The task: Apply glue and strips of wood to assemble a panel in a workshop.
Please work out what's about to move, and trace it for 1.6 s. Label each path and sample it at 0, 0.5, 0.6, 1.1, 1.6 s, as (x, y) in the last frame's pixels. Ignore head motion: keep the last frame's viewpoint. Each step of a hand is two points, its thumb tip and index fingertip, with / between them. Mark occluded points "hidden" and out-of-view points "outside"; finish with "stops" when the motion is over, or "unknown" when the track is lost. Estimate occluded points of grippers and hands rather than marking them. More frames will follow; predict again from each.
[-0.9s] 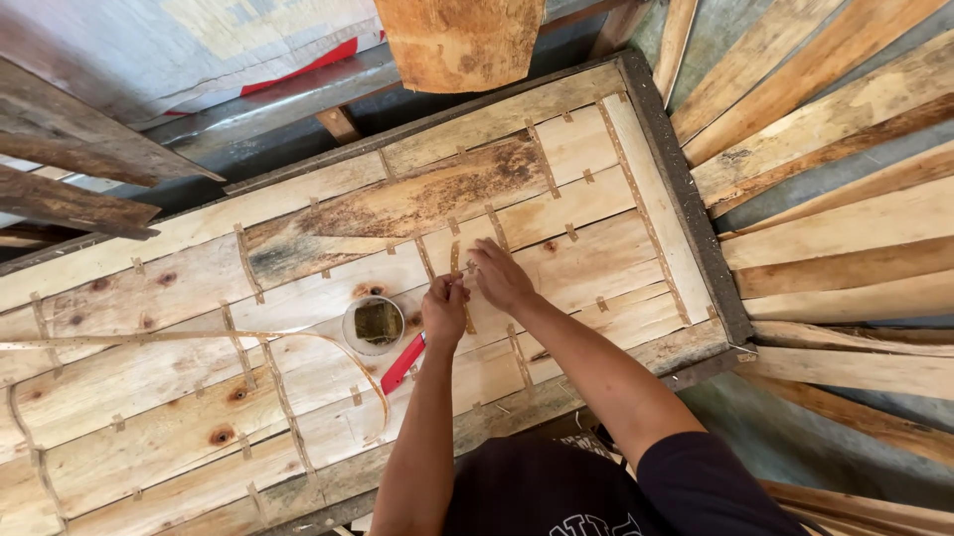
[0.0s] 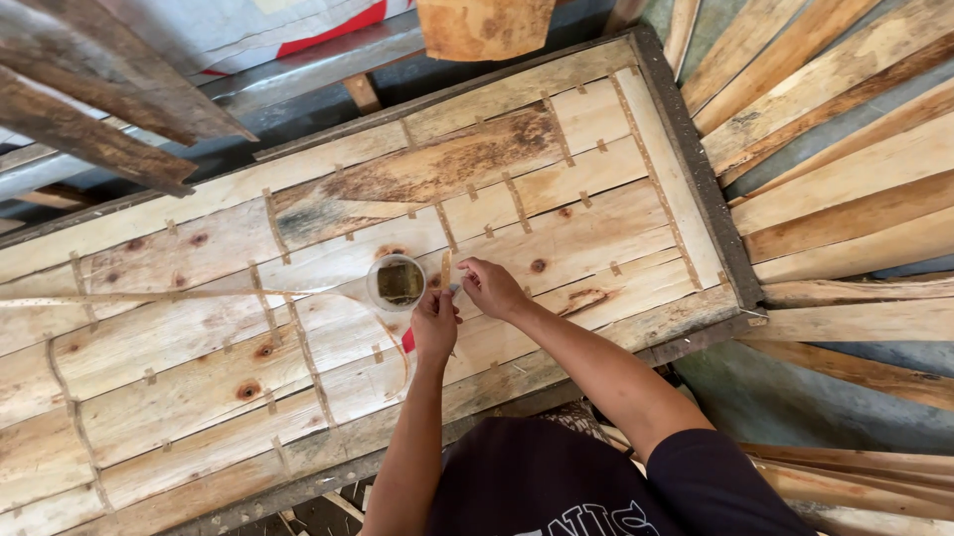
long tan perforated veneer tape: (446, 277) (413, 287) (414, 289) (405, 294) (401, 290)
left hand: (446, 290)/(453, 296) (411, 303)/(417, 316) (410, 306)/(417, 318) (398, 309)/(405, 325) (394, 303)/(401, 321)
right hand: (461, 279)/(459, 266) (411, 292)/(421, 292) (406, 295)/(412, 293) (408, 287)/(419, 274) (400, 296)/(430, 250)

